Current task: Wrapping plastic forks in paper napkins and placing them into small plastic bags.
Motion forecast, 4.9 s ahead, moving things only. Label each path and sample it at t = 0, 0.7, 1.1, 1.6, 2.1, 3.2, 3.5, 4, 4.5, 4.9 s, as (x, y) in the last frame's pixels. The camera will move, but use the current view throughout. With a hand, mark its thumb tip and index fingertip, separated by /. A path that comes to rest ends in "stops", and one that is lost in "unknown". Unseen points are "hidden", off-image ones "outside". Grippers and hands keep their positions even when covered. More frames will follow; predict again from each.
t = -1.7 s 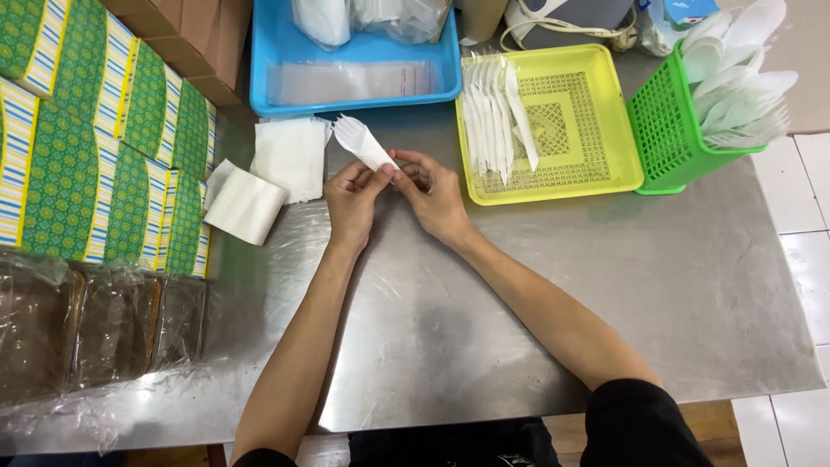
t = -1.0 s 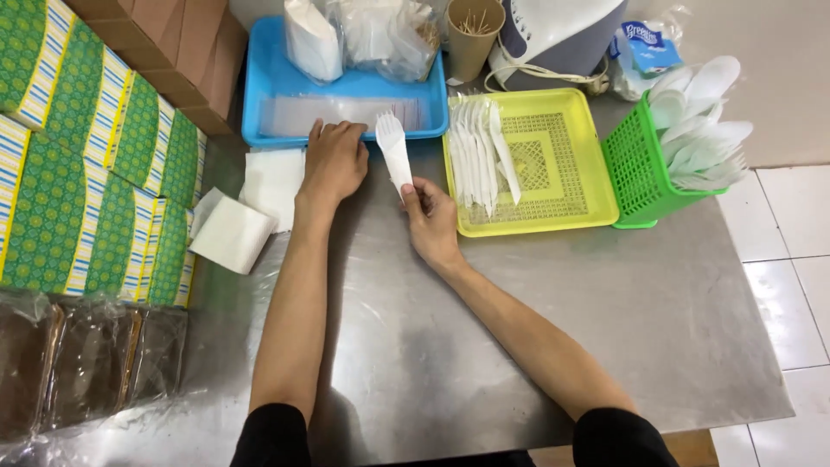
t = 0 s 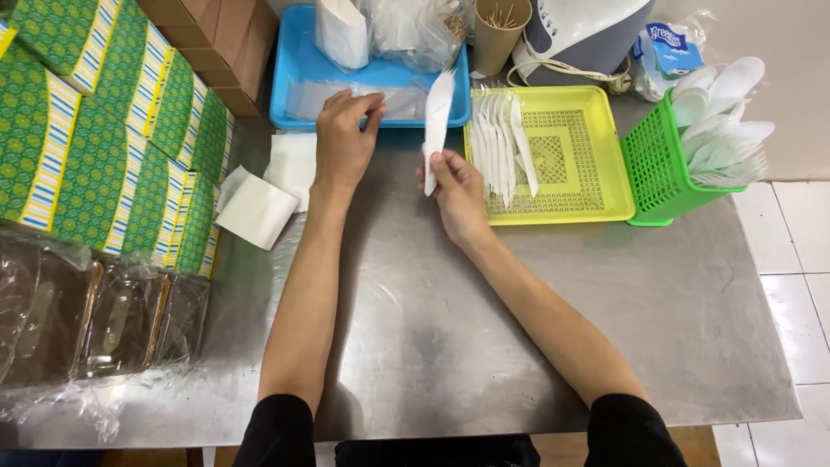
white plastic fork set wrapped in napkin: (436, 127) (444, 129) (438, 150) (433, 154) (456, 139) (490, 167) (493, 165) (474, 174) (448, 181) (449, 189)
small clear plastic bag: (363, 104) (402, 163) (413, 200) (404, 217) (402, 200) (403, 183) (404, 183) (412, 182) (421, 185) (433, 197)
left hand: (384, 107)/(382, 95) (443, 195)/(429, 166) (428, 183)/(424, 172) (428, 199)/(431, 199) (422, 195)/(419, 190) (415, 195)/(418, 167) (414, 192)/(420, 163) (429, 196)/(438, 168) (445, 201)/(449, 175) (441, 201)/(442, 190)
right hand: (436, 152)/(425, 151) (455, 153)/(452, 158) (457, 166)/(451, 169) (451, 170)/(446, 173) (483, 155)/(478, 154) (516, 171)/(512, 168) (521, 170)/(517, 167) (502, 173)/(496, 171) (471, 174)/(475, 176) (470, 184)/(462, 174)

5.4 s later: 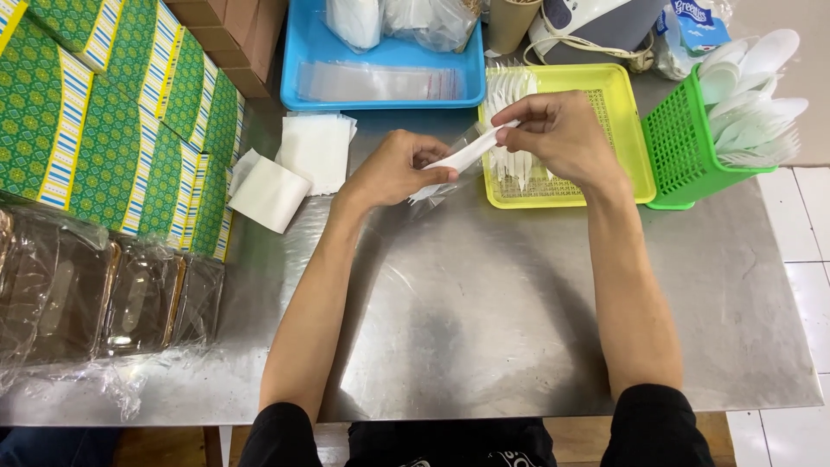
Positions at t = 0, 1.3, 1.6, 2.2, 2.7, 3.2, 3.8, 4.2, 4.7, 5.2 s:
white plastic fork set wrapped in napkin: (460, 161) (448, 167) (449, 163) (446, 170) (460, 172) (481, 154) (475, 127) (473, 137) (465, 137) (464, 151)
small clear plastic bag: (449, 169) (439, 174) (441, 171) (443, 172) (460, 170) (484, 150) (478, 125) (482, 131) (473, 126) (470, 139)
left hand: (461, 178)/(457, 163) (459, 167)/(464, 155) (459, 163)/(463, 152) (462, 163)/(466, 150) (459, 193)/(462, 163) (438, 206)/(442, 180) (430, 157)/(432, 144) (434, 175)/(435, 157) (460, 170)/(457, 161) (472, 159)/(459, 162)
right hand: (499, 145)/(495, 124) (485, 130)/(485, 119) (491, 122)/(489, 112) (483, 133)/(484, 124) (491, 130)/(497, 128) (518, 110)/(524, 107) (544, 80)/(578, 54) (518, 99)/(528, 80) (501, 110)/(505, 93) (479, 123)/(492, 130)

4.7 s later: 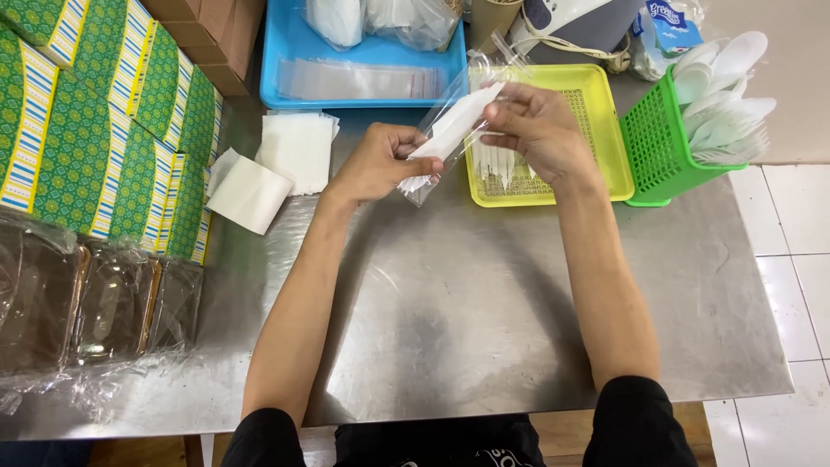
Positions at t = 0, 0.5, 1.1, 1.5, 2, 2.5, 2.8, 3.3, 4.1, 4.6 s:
white plastic fork set wrapped in napkin: (449, 135) (448, 150) (445, 150) (443, 155) (453, 153) (453, 154) (459, 147) (463, 146) (443, 137) (534, 101)
small clear plastic bag: (456, 125) (454, 137) (453, 135) (449, 141) (459, 141) (460, 141) (465, 136) (468, 135) (450, 129) (526, 96)
left hand: (444, 168)/(441, 160) (457, 157)/(444, 160) (457, 159)/(445, 153) (460, 162)/(447, 160) (465, 179)/(456, 168) (455, 176)/(441, 174) (452, 194)/(438, 184) (448, 187)/(438, 175) (427, 142)/(432, 147) (411, 145)/(452, 137)
right hand: (485, 108)/(488, 91) (463, 121)/(476, 128) (452, 125)/(466, 133) (451, 136)/(463, 142) (460, 131)/(476, 139) (463, 130)/(475, 138) (469, 125)/(478, 131) (472, 125)/(488, 138) (472, 109)/(459, 115) (547, 113)/(542, 98)

